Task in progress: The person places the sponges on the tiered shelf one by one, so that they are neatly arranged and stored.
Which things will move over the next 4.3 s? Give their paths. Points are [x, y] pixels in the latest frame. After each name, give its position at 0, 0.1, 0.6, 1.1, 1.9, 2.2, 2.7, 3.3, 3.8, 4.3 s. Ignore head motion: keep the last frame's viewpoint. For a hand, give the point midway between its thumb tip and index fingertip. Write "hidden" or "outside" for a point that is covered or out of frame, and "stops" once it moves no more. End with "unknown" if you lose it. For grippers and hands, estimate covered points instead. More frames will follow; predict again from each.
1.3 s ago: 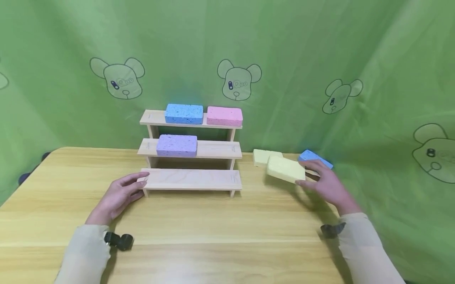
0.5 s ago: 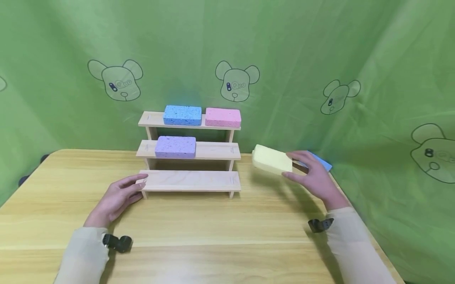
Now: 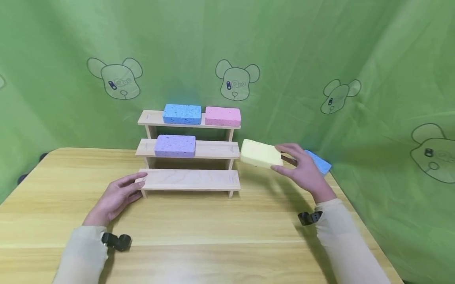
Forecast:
yellow sponge: [261, 154] [258, 153] [244, 150] [234, 148] [221, 145] stops
right hand: [284, 157] [282, 156] [266, 152] [258, 149] [246, 145] [243, 145] [261, 148] [277, 154] [285, 158] [287, 159]

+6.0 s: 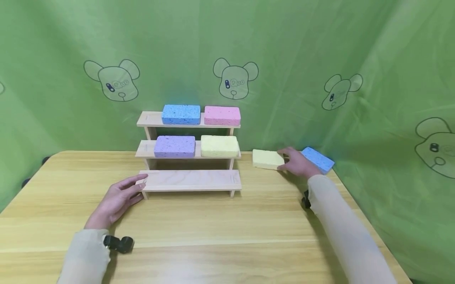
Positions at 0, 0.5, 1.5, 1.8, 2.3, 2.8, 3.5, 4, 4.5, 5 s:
yellow sponge: [269, 159] [272, 162] [277, 165] [277, 168] [273, 174] [268, 180] [252, 179] [237, 180] [227, 178] [210, 181]
right hand: [288, 159] [292, 161] [298, 165] [300, 168] [297, 174] [293, 179] [277, 179] [263, 179] [252, 177] [236, 180]

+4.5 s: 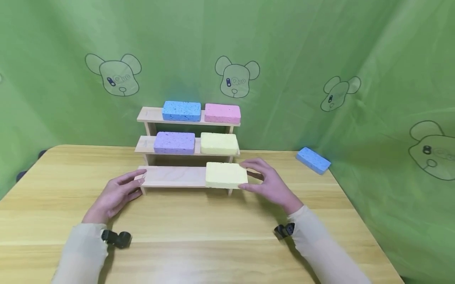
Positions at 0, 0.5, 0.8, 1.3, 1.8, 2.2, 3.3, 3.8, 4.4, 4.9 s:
yellow sponge: [227, 175] [210, 178] [201, 180] [191, 179] [179, 178] [173, 176] stops
right hand: [251, 175] [235, 177] [226, 178] [216, 178] [205, 177] [198, 175] [229, 170] [252, 169] [272, 167] [287, 164]

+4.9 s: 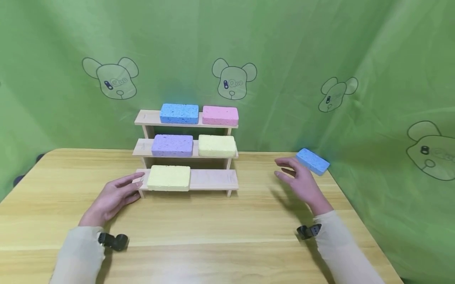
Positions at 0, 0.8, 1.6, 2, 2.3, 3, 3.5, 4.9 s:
blue sponge: [313, 161] [313, 161] [313, 161] [311, 161] [310, 160] [306, 164] [300, 166] [282, 175]
right hand: [286, 166] [306, 164] [324, 160] [327, 162] [326, 163] [323, 166] [317, 167] [304, 177]

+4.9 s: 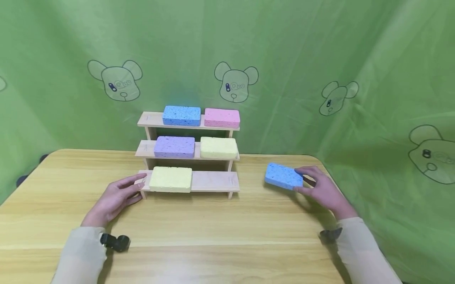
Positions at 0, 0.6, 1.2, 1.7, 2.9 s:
blue sponge: [284, 177] [278, 181] [266, 179] [251, 181] [221, 181]
right hand: [305, 179] [298, 182] [287, 180] [273, 181] [242, 180]

